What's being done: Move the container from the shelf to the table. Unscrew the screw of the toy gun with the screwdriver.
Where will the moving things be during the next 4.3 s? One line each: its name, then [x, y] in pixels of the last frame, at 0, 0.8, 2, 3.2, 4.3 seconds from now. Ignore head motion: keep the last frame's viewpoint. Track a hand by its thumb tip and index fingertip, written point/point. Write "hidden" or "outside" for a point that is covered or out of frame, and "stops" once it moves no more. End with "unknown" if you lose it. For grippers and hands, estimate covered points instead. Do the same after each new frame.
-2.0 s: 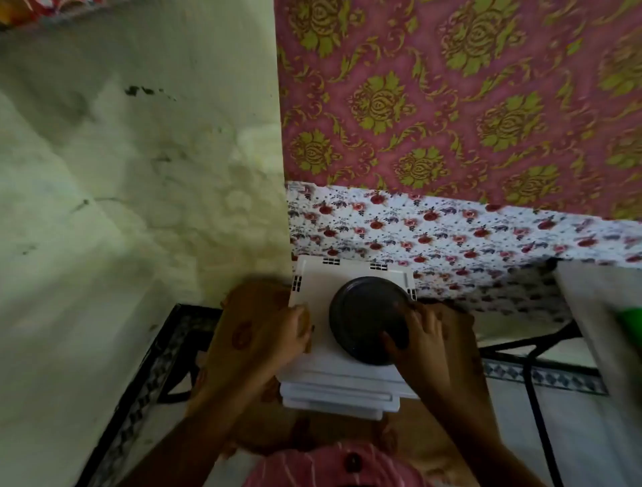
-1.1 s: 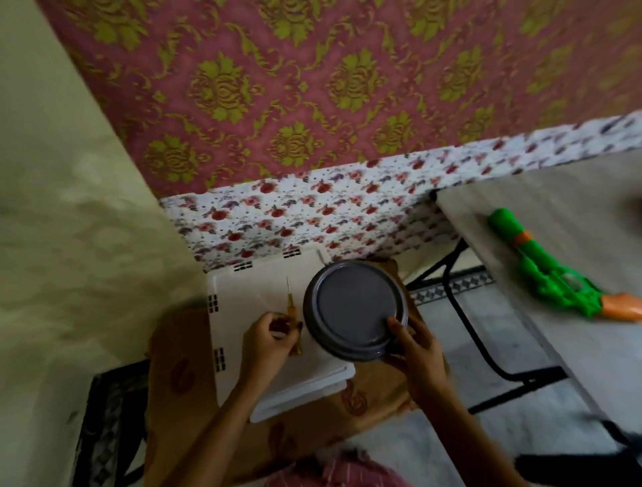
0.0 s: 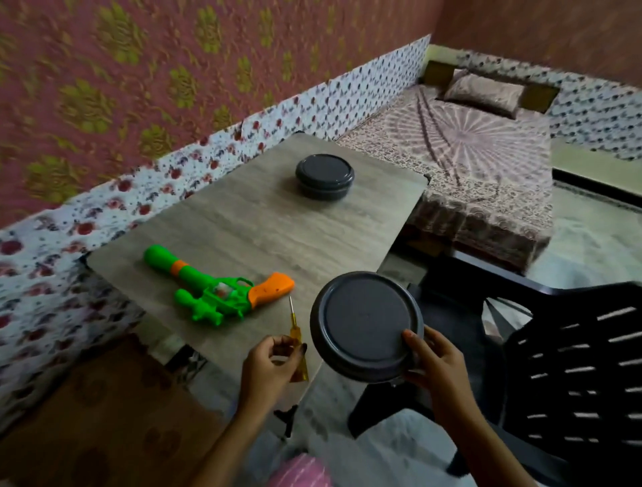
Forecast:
small round dark grey lidded container: [366, 325] [320, 221] [321, 209] [327, 212] [271, 192]
yellow screwdriver: [297, 337] [277, 239] [294, 232] [302, 235] [314, 237]
left hand: [303, 346]/[297, 345] [284, 250]/[279, 245] [302, 238]/[293, 241] [303, 237]/[299, 240] [316, 232]/[311, 233]
right hand: [404, 334]/[402, 324] [344, 217]/[342, 217] [339, 203]/[326, 192] [335, 226]/[327, 215] [302, 214]/[289, 204]

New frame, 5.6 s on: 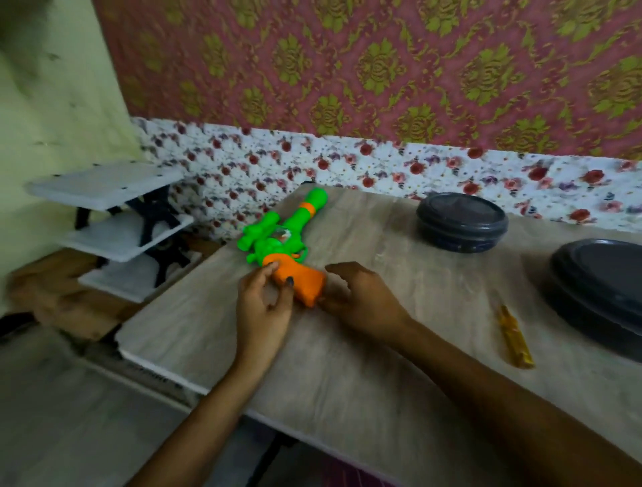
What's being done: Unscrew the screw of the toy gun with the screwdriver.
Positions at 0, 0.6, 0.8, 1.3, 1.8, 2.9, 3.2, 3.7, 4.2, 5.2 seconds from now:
yellow screwdriver: [514, 334] [514, 334] [514, 334] [507, 317] [467, 283] [452, 286] [455, 279] stops
green and orange toy gun: [284, 244] [341, 253] [364, 254] [363, 242] [371, 243] [375, 241] [373, 239] stops
left hand: [297, 277]/[286, 261] [341, 271]/[354, 267] [365, 271]/[374, 268] [364, 253]/[371, 252] [377, 248]/[377, 244] [385, 250]/[387, 243] [384, 250]/[380, 234] [381, 251]/[372, 235] [378, 251]/[367, 235] [378, 251]/[367, 233]
right hand: [320, 302]/[327, 277] [369, 324]/[373, 282] [398, 335]/[402, 286] [471, 305]/[487, 280] [464, 286]/[470, 273] [490, 267]/[469, 240] [490, 283]/[501, 263] [492, 274]/[491, 250] [492, 276]/[493, 257] [488, 285]/[491, 263]

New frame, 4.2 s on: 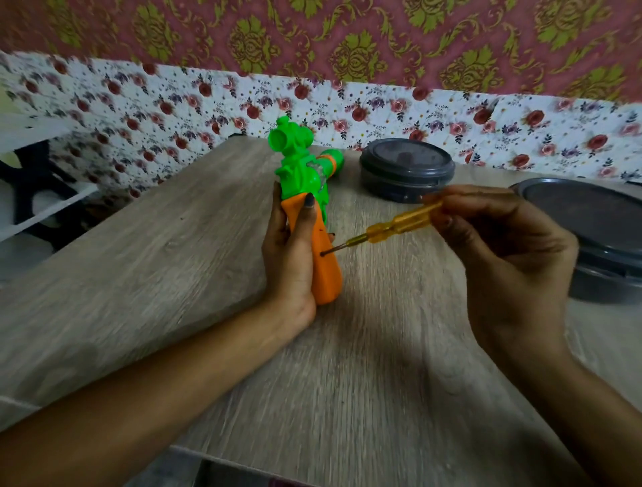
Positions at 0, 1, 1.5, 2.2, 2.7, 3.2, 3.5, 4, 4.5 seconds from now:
yellow screwdriver: [394, 226] [399, 221] [397, 227] [395, 224] [390, 234] [394, 229] [392, 229] [400, 239] [400, 229]
right hand: [446, 213]/[448, 188] [441, 226]/[445, 196] [447, 224]/[447, 201] [430, 220]/[446, 169] [443, 222]/[448, 196] [444, 215]/[451, 191] [451, 219]/[450, 186] [453, 227]/[468, 211] [450, 217]/[466, 184]

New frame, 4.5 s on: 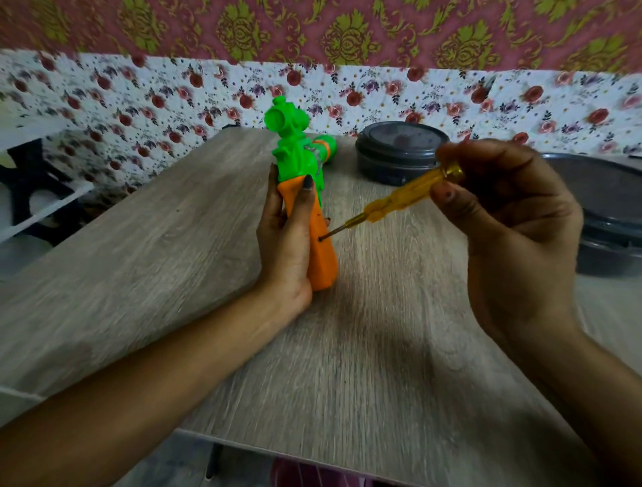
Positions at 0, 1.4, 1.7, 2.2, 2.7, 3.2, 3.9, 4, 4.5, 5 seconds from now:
yellow screwdriver: [395, 201] [392, 204] [393, 202] [391, 205] [390, 206] [427, 189] [415, 227] stops
green and orange toy gun: [301, 175] [298, 174] [297, 174] [299, 173] [291, 171] [289, 169] [328, 178] [337, 179] [348, 182] [348, 181]
left hand: [309, 184]/[289, 164] [305, 183]/[289, 164] [305, 181]/[288, 161] [308, 184]/[289, 163] [301, 177]/[281, 161] [301, 178]/[282, 161] [334, 198]/[308, 163] [347, 198]/[315, 164] [358, 203]/[326, 156] [359, 203]/[325, 154]
right hand: [447, 188]/[462, 153] [446, 189]/[456, 153] [457, 187]/[463, 160] [442, 190]/[457, 156] [438, 192]/[465, 169] [457, 173]/[474, 153] [370, 248]/[361, 234] [355, 255]/[346, 241] [361, 253]/[352, 248] [361, 253]/[351, 251]

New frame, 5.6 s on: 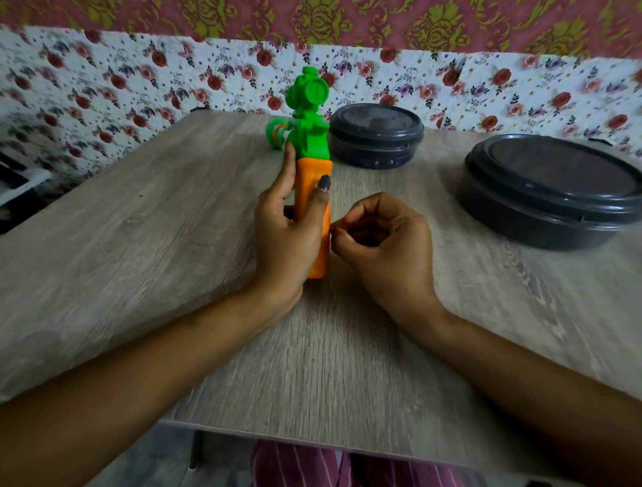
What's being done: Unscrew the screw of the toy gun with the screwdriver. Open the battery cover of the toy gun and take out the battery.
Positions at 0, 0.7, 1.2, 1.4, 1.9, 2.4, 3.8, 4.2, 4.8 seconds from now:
green and orange toy gun: [311, 160] [300, 157] [297, 157] [295, 155] [296, 155] [285, 156] [263, 156] [271, 146] [263, 153]
small metal screw: [332, 228] [326, 224] hidden hidden hidden hidden [423, 222] stops
orange battery cover: hidden hidden hidden hidden hidden hidden [286, 207] [122, 227] [140, 231]
left hand: [325, 183]/[288, 140] [310, 180]/[277, 148] [309, 176]/[272, 145] [307, 179]/[272, 147] [308, 178]/[272, 145] [301, 173]/[262, 149] [288, 186]/[286, 164] [183, 203]/[158, 168] [284, 153]/[261, 140]
right hand: [334, 231]/[341, 221] [331, 225]/[322, 212] [366, 200]/[349, 177] [432, 184]/[410, 182] [423, 208]/[412, 198] [427, 213]/[419, 213] [300, 239]/[301, 196] [306, 230]/[307, 188] [290, 242]/[297, 198]

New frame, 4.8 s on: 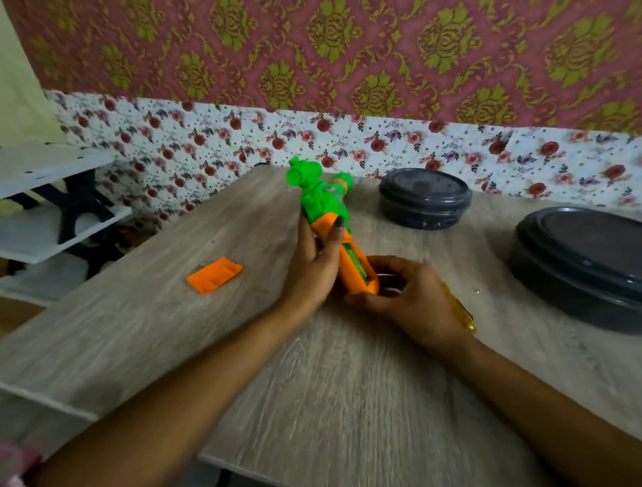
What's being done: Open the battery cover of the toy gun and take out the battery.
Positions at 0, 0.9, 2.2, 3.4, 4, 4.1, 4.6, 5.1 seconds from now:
yellow screwdriver: [460, 311] [416, 267] [387, 279] [444, 320] stops
green and orange toy gun: [328, 216] [316, 220] [306, 222] [370, 216] [356, 208] [349, 206] [322, 207] [313, 216]
white AA battery: hidden [337, 271] [337, 271] hidden [349, 276] [348, 276] [405, 230] hidden
left hand: [347, 219]/[324, 203] [341, 250]/[316, 215] [325, 248]/[305, 215] [379, 255]/[361, 189] [362, 245]/[340, 182] [358, 242]/[334, 183] [345, 236]/[316, 191] [326, 249]/[307, 209]
right hand: [346, 299]/[353, 257] [403, 275]/[399, 257] [387, 274]/[388, 278] [345, 289]/[333, 275] [348, 283]/[340, 273] [354, 281]/[343, 270] [404, 242]/[408, 227] [408, 274]/[418, 251]

